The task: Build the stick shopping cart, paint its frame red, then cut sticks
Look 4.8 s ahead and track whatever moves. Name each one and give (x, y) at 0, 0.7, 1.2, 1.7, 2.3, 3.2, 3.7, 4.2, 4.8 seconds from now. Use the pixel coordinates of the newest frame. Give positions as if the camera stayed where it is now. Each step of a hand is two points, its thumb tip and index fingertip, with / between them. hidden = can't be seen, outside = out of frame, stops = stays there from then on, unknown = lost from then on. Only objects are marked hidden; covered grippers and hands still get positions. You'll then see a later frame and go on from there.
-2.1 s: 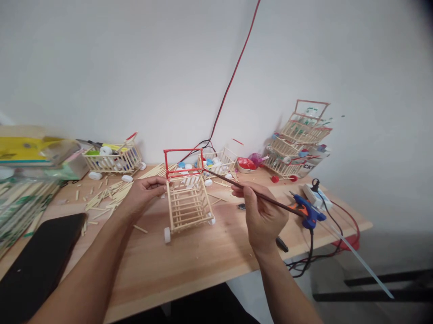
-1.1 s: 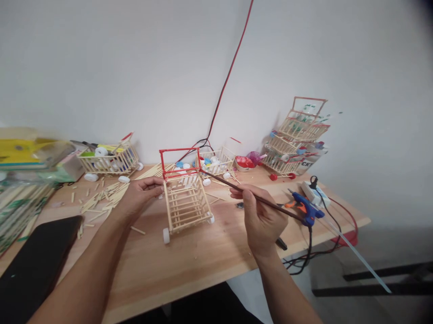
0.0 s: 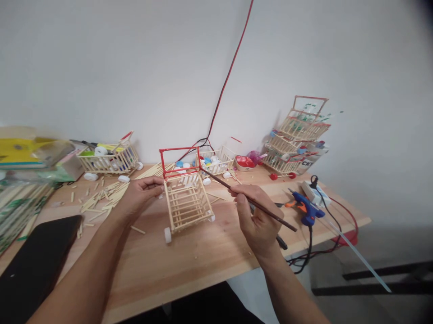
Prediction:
long brown paintbrush: (248, 199) (264, 197) (250, 174) (249, 173) (261, 146) (260, 156) (277, 157) (284, 161) (293, 155)
right hand: (240, 197)/(232, 192) (250, 192)/(242, 187) (239, 171)/(229, 168) (238, 172)/(229, 168) (261, 144)/(255, 149) (261, 156)/(258, 157) (271, 157)/(267, 159) (281, 159)/(274, 164) (302, 151)/(288, 154)

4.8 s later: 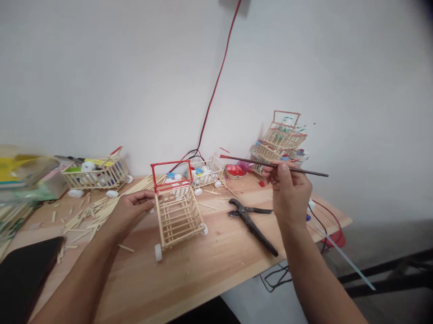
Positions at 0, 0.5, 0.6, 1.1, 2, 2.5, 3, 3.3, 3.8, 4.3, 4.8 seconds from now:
long brown paintbrush: (274, 166) (244, 170) (243, 170) (242, 169) (242, 171) (241, 172) (242, 183) (242, 183) (239, 192) (237, 183) (240, 190)
right hand: (280, 162)/(270, 164) (246, 167)/(239, 168) (243, 166)/(237, 167) (242, 167)/(235, 168) (240, 169)/(232, 171) (239, 169)/(232, 172) (239, 181)/(233, 184) (237, 182)/(231, 181) (231, 191)/(224, 188) (229, 181)/(221, 180) (233, 190)/(225, 188)

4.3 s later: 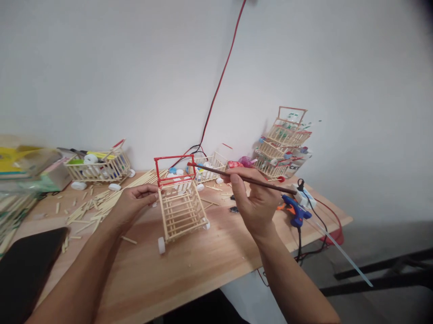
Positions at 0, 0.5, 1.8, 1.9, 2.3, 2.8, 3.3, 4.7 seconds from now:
long brown paintbrush: (242, 177) (244, 185) (239, 194) (239, 195) (214, 197) (212, 190) (205, 205) (211, 210)
right hand: (234, 176)/(226, 174) (237, 184)/(230, 182) (230, 192)/(223, 189) (230, 194)/(223, 190) (207, 196)/(200, 193) (204, 191)/(194, 186) (195, 204)/(182, 204) (200, 210)/(191, 205)

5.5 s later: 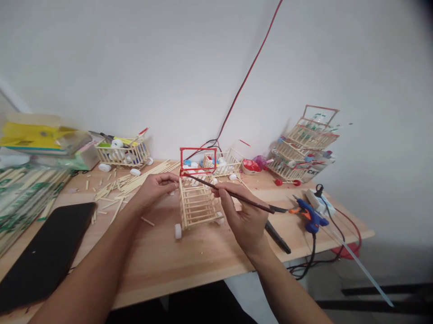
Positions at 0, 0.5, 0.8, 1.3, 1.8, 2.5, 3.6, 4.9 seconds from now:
long brown paintbrush: (229, 193) (240, 192) (256, 192) (267, 198) (263, 203) (250, 200) (249, 198) (237, 205)
right hand: (222, 193)/(215, 190) (234, 191)/(228, 187) (248, 190)/(242, 186) (256, 195)/(250, 189) (253, 201)/(247, 196) (243, 199)/(237, 196) (242, 197)/(237, 193) (232, 205)/(226, 201)

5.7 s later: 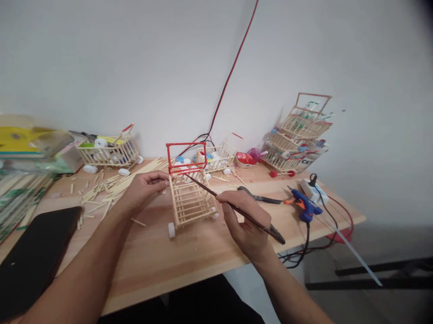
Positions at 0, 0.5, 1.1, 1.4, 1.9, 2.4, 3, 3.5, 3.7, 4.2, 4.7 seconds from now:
long brown paintbrush: (227, 202) (217, 196) (225, 196) (223, 191) (220, 195) (222, 191) (232, 208) (223, 201) (228, 207) (219, 195) (229, 220)
right hand: (225, 205)/(218, 202) (216, 198)/(209, 192) (220, 197)/(213, 191) (218, 192)/(212, 189) (212, 193)/(207, 192) (211, 190)/(206, 189) (218, 203)/(213, 205) (212, 198)/(206, 199) (216, 205)/(208, 208) (204, 193)/(198, 193) (214, 215)/(207, 218)

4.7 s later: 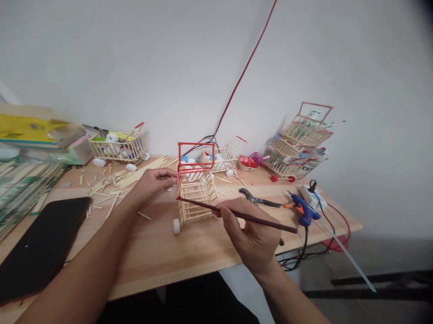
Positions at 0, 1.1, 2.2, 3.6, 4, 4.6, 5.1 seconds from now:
long brown paintbrush: (237, 214) (248, 214) (239, 216) (265, 155) (280, 160) (288, 163) (258, 176)
right hand: (222, 209)/(216, 211) (230, 207)/(225, 207) (230, 217)/(222, 215) (263, 155)/(260, 156) (276, 158)/(269, 163) (287, 157)/(279, 163) (270, 171)/(263, 173)

